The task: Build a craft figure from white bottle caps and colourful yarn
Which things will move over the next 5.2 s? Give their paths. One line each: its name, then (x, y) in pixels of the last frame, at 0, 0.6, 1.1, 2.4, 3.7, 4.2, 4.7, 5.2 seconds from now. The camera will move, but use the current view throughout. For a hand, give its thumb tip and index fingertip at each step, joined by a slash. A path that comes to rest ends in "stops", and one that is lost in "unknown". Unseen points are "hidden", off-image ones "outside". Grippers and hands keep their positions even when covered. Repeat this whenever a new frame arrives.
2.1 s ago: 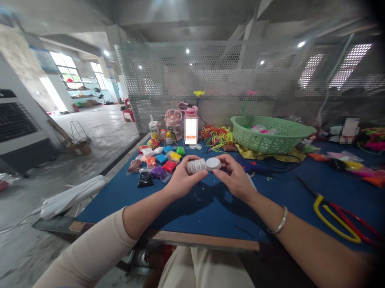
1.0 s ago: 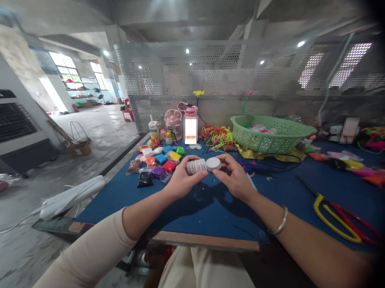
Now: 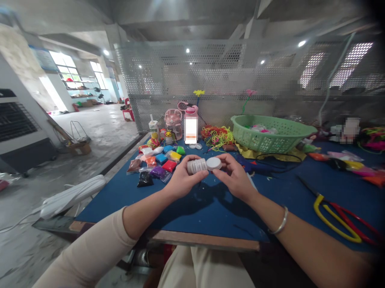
left hand: (209, 171)/(202, 161) (209, 171)/(202, 162) (209, 171)/(201, 161) (208, 172)/(201, 161) (208, 171)/(202, 161) (215, 181)/(209, 163) (215, 183)/(209, 164) (214, 179)/(210, 164)
right hand: (213, 170)/(215, 162) (213, 170)/(215, 163) (212, 170)/(215, 163) (213, 170)/(215, 163) (213, 168)/(215, 161) (219, 163)/(215, 155) (215, 163)/(214, 161) (218, 161)/(215, 152)

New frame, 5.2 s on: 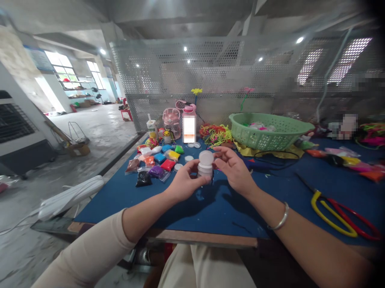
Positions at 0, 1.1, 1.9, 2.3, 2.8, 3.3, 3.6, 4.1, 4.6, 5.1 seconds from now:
white bottle cap figure: (206, 165) (206, 160) (212, 158) (208, 161) (199, 161) (203, 167) stops
left hand: (212, 178)/(207, 163) (211, 176)/(199, 167) (201, 163)/(201, 173) (202, 168)/(200, 155) (202, 165)/(202, 165) (207, 176)/(201, 160) (195, 175)/(195, 156) (194, 158)/(181, 169) (200, 166)/(200, 161) (201, 166)/(203, 171)
right hand: (216, 159)/(213, 151) (206, 169)/(202, 165) (212, 164)/(210, 158) (206, 172)/(206, 161) (205, 172)/(208, 158) (227, 148)/(225, 145) (243, 127)/(239, 142) (228, 152)/(223, 141) unknown

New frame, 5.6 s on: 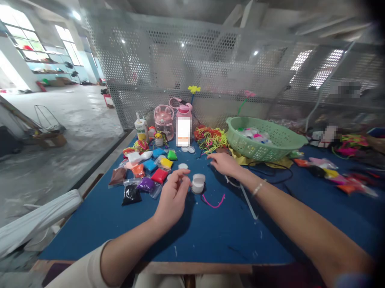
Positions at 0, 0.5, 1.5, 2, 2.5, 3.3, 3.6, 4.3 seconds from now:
red and yellow scissors: hidden hidden hidden (309, 219) (322, 259) (266, 232) (279, 231) (266, 162)
pink yarn strand: hidden (198, 153) (194, 146) (194, 151) (205, 166) (218, 165) (218, 165) (214, 161)
left hand: (188, 178)/(190, 177) (190, 149)/(192, 151) (186, 139)/(186, 144) (192, 147)/(192, 155) (205, 181)/(204, 189) (223, 214)/(221, 226) (215, 217)/(214, 213) (218, 169)/(211, 168)
right hand: (209, 163)/(208, 161) (202, 151)/(200, 153) (217, 150)/(211, 141) (310, 225)/(309, 217) (294, 262)/(273, 233) (244, 214)/(235, 221) (258, 211)/(249, 220) (257, 153)/(246, 159)

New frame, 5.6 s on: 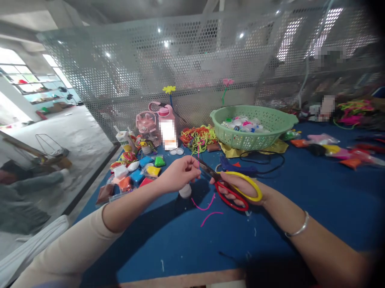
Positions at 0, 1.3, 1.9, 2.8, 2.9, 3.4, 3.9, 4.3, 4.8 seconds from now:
white bottle cap figure: (185, 191) (175, 180) (172, 179) stops
red and yellow scissors: (230, 186) (236, 175) (236, 172) (238, 188) (237, 188) (237, 195) (240, 188) (241, 174) (242, 173)
pink yarn strand: (199, 154) (199, 161) (199, 161) (199, 166) (200, 167) (200, 168) hidden hidden hidden
neon yellow yarn strand: hidden hidden hidden (203, 157) (203, 157) (203, 157) (203, 157) (201, 158) (204, 148)
left hand: (202, 173)/(198, 170) (181, 188)/(167, 165) (206, 181)/(206, 178) (201, 167)/(202, 168) (201, 171)/(203, 172) (203, 183)/(203, 188) (211, 197)/(210, 202) (204, 162)/(199, 158) (204, 159)/(201, 159)
right hand: (218, 171)/(213, 182) (227, 163)/(219, 169) (228, 161)/(221, 166) (227, 170)/(224, 185) (225, 172)/(224, 188) (224, 190)/(228, 200) (224, 184)/(225, 191) (228, 164)/(223, 170) (231, 161)/(225, 167)

